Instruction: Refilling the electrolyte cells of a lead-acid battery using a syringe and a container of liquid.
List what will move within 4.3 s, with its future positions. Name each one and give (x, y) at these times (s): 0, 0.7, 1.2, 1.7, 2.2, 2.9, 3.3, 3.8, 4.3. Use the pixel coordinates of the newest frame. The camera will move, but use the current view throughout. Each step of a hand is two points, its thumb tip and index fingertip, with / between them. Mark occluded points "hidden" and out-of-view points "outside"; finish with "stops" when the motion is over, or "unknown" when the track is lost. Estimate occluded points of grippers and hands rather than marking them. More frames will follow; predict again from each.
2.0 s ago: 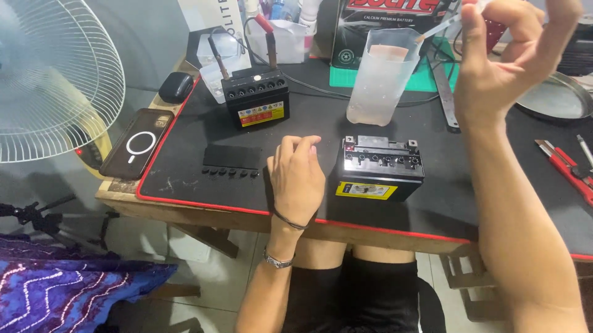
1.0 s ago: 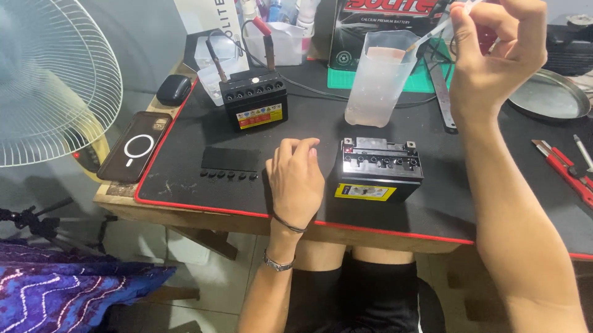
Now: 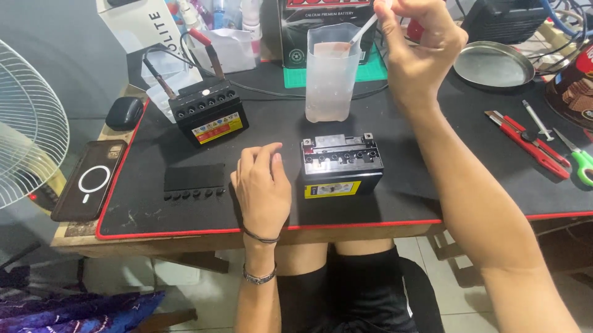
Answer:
clear plastic syringe with an orange tip: (370, 23) (385, 39) (329, 113) (323, 131) (327, 134) (325, 148) (323, 144) stops
left hand: (274, 159)/(281, 148) (272, 159)/(281, 145) (272, 158)/(280, 146) (274, 157)/(281, 143) (274, 157)/(282, 144) (288, 154)/(283, 129) (309, 161)/(296, 130) (326, 162)/(311, 125) (313, 156)/(311, 119)
right hand: (380, 4)/(392, 14) (410, 4)/outside (325, 93)/(329, 76) (313, 116)/(312, 98) (322, 120)/(319, 101) (316, 128)/(315, 117) (309, 131)/(305, 109) (315, 138)/(305, 102) (364, 73)/(348, 57)

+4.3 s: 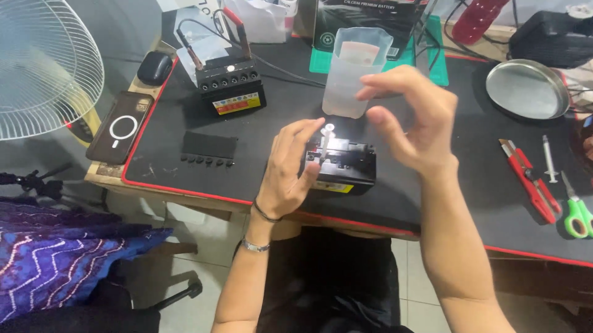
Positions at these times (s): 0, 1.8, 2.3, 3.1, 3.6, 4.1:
left hand: (314, 164)/(323, 123) (296, 190)/(300, 136) (295, 186)/(311, 152) (326, 170)/(325, 156) stops
right hand: (373, 106)/(365, 82) (369, 142)/(357, 102) (331, 131)/(328, 118) (319, 155)/(325, 149) (317, 143)/(327, 147) (319, 145)/(329, 146)

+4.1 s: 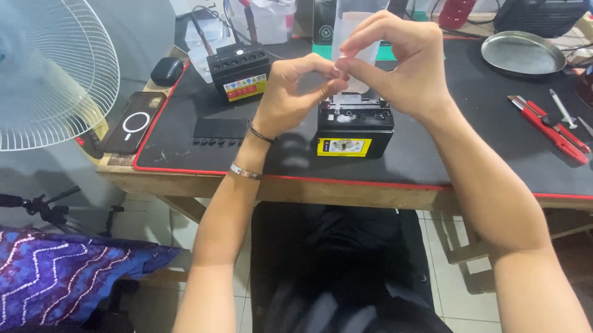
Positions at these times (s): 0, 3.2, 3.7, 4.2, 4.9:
clear plastic syringe with an orange tip: (339, 85) (348, 84) (347, 92) (346, 92) (341, 98)
left hand: (344, 85)/(343, 78) (351, 85)/(348, 77) (352, 89)/(346, 85) (349, 91)/(347, 84) (348, 96)/(345, 88)

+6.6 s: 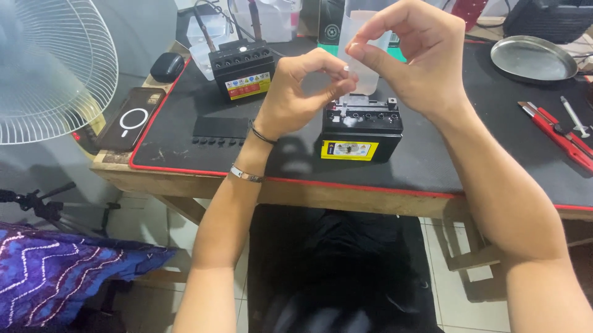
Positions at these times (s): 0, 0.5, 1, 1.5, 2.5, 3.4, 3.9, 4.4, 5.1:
clear plastic syringe with an orange tip: (347, 85) (346, 84) (346, 82) (346, 81) (346, 80) (349, 76) stops
right hand: (345, 44)/(362, 39) (346, 41)/(367, 29) (347, 37)/(372, 23) (346, 35)/(372, 13) (351, 26)/(375, 14) (351, 17)/(378, 18) (351, 11)/(379, 11) (351, 4)/(382, 12) outside

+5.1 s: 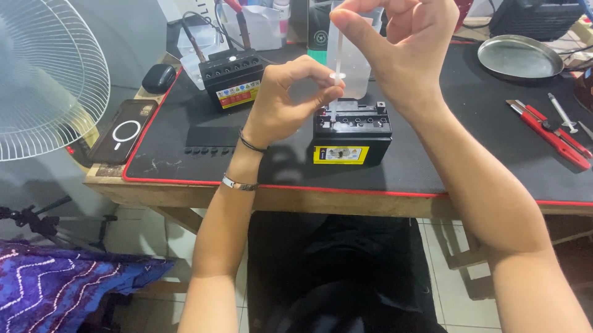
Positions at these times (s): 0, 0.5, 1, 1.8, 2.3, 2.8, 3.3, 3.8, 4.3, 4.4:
clear plastic syringe with an orange tip: (336, 80) (337, 79) (337, 78) (338, 76) (339, 76) (340, 74) (339, 72) stops
left hand: (343, 91)/(337, 86) (342, 92)/(339, 83) (343, 92)/(337, 84) (343, 90)/(338, 86) (344, 93)/(335, 86) (342, 100)/(319, 63) (341, 248)/(322, 247) (240, 237)/(239, 250) (250, 273)/(250, 276) (252, 274)/(250, 278)
right hand: (334, 8)/(362, 8) (333, 2)/(360, 3) outside outside (323, 98)/outside (333, 88)/outside (331, 86)/outside (331, 83)/outside stops

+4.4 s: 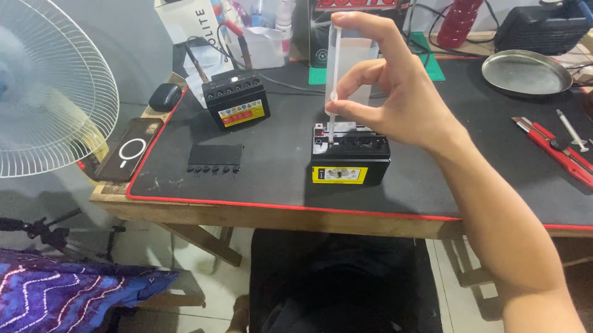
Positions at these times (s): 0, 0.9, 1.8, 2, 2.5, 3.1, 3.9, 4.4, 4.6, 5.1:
clear plastic syringe with an orange tip: (334, 93) (336, 90) (333, 94) (339, 88) (385, 38) (417, 1) (408, 5) (406, 7) (406, 7) (403, 10)
left hand: (255, 287)/(254, 291) (288, 124)/(277, 134) (314, 89)/(319, 107) (316, 90)/(320, 108) (306, 83)/(305, 100) stops
right hand: (327, 110)/(339, 24) (328, 108)/(343, 19) (326, 110)/(344, 23) (331, 102)/(356, 14) (384, 29)/outside outside outside outside outside outside

